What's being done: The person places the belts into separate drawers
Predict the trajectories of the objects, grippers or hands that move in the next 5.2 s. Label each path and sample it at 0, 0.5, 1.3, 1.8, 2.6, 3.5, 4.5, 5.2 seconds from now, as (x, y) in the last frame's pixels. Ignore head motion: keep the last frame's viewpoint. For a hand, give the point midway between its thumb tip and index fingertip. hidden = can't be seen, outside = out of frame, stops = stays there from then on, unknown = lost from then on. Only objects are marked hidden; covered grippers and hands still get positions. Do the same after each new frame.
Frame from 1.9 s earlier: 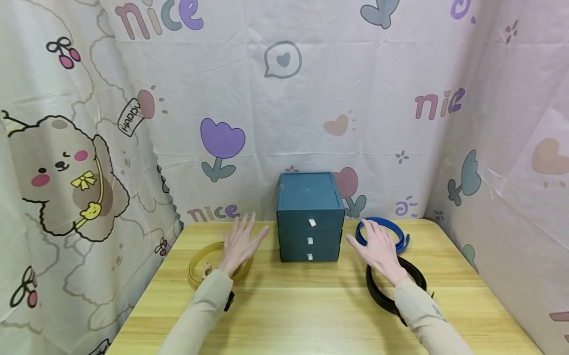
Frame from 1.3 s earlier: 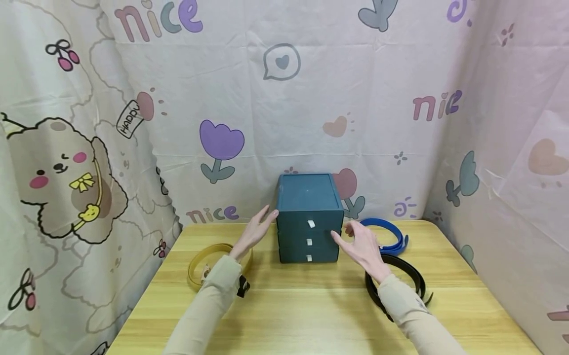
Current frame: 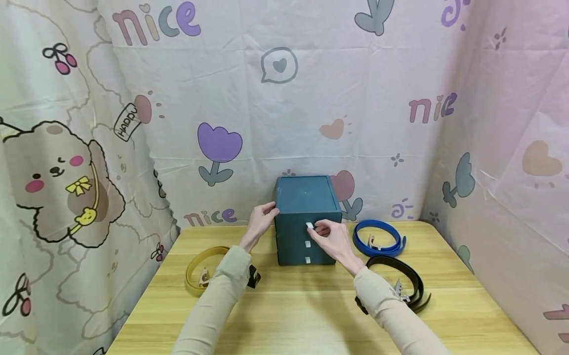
teal top drawer with white pull tab: (308, 222) (307, 222) (307, 222) (307, 223) (308, 226) (308, 230) (308, 233) (308, 235)
right hand: (305, 231) (302, 231) (303, 231) (303, 234) (304, 239) (305, 245) (305, 253) (306, 256)

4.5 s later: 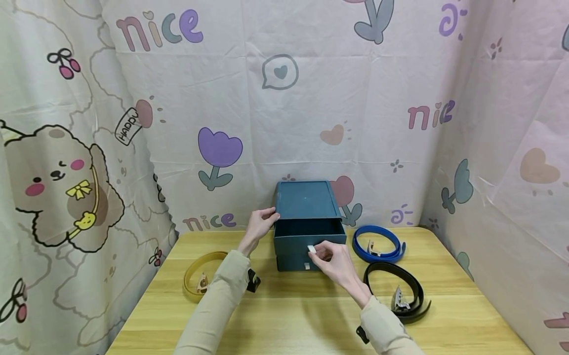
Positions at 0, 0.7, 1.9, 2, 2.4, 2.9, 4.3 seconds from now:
right hand: (305, 257) (306, 261) (306, 273) (306, 274) (308, 277) (309, 280) (311, 280)

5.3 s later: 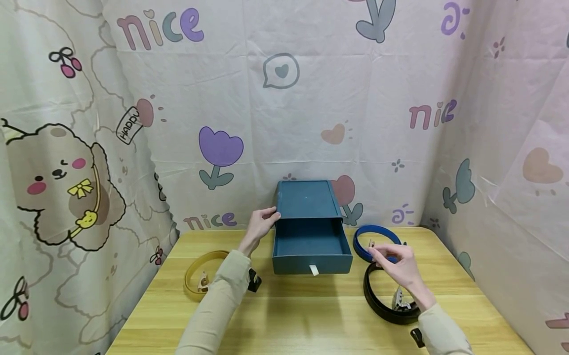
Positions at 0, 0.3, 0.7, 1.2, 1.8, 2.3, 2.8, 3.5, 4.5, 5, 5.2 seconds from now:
right hand: (368, 256) (375, 263) (388, 282) (399, 297) (397, 305) (399, 317) (394, 315) (397, 315) (390, 315) (394, 312) (392, 309)

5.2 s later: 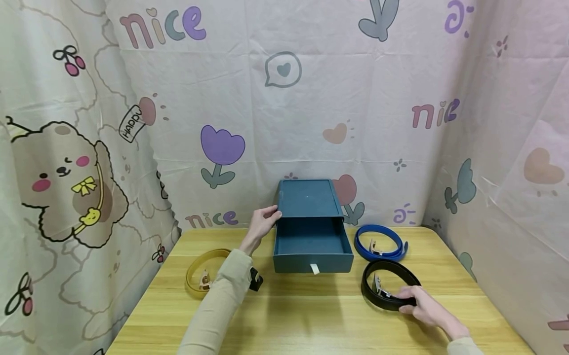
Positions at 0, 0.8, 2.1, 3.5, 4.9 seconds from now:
coiled black belt: (391, 285) (392, 277) (386, 245) (359, 217) (326, 233)
right hand: (392, 308) (393, 298) (388, 261) (360, 232) (328, 249)

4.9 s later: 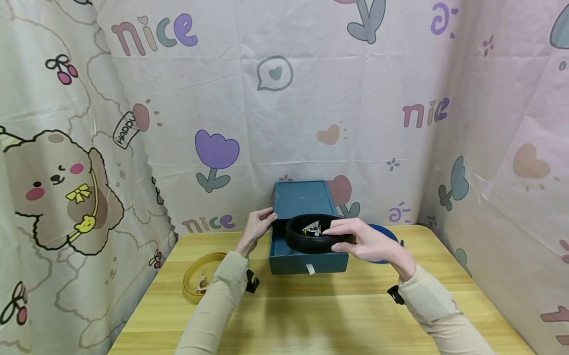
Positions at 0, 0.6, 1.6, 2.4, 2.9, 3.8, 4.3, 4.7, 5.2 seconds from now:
coiled black belt: (319, 233) (306, 239) stops
right hand: (321, 249) (307, 251) (305, 247) (307, 247) (307, 248) stops

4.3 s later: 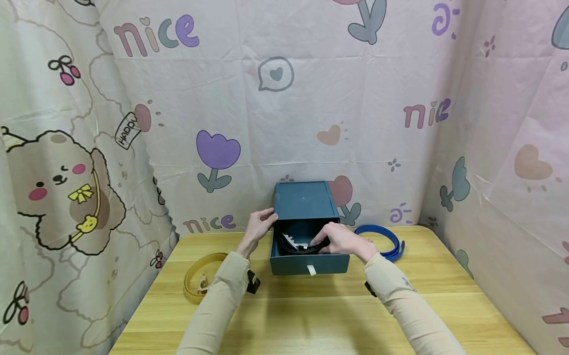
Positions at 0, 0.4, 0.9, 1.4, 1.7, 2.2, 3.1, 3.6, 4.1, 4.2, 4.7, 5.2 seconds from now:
right hand: (309, 252) (310, 253) (307, 253) (307, 253) (307, 252) (312, 235) (312, 264) (307, 276) stops

